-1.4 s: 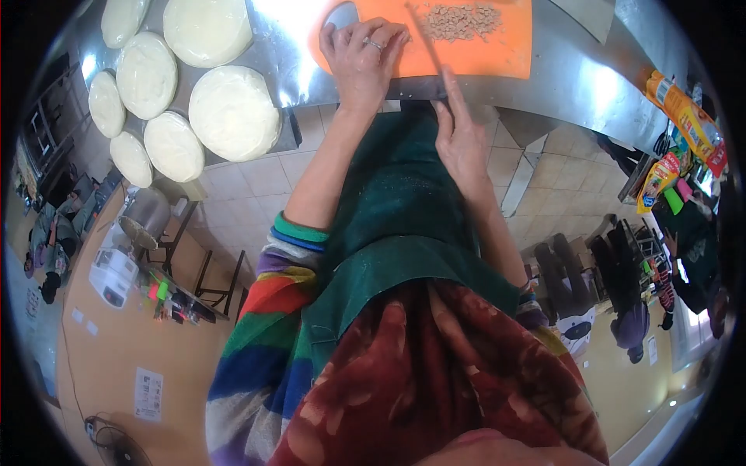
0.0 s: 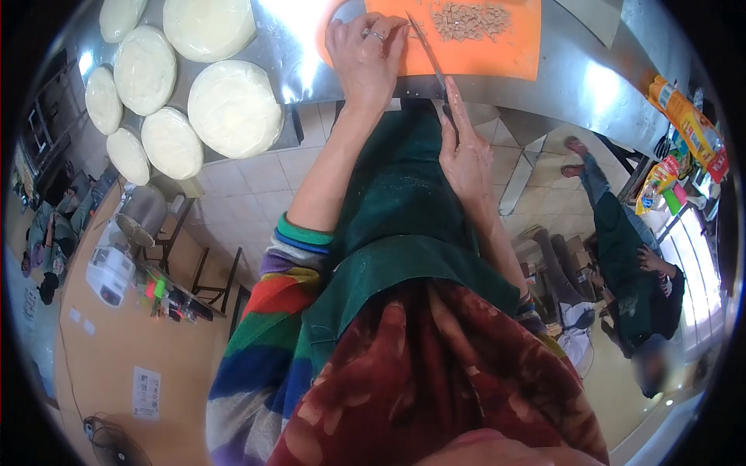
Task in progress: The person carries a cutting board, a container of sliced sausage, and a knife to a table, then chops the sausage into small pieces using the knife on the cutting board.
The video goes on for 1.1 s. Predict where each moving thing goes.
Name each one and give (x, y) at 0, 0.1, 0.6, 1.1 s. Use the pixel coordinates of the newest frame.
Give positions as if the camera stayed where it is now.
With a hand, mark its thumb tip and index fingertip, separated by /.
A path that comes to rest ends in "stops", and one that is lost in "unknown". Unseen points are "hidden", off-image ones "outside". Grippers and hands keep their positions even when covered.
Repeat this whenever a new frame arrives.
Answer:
right hand: (446, 117)/(451, 79) (445, 120)/(449, 84) (458, 119)/(460, 75) (455, 136)/(460, 95)

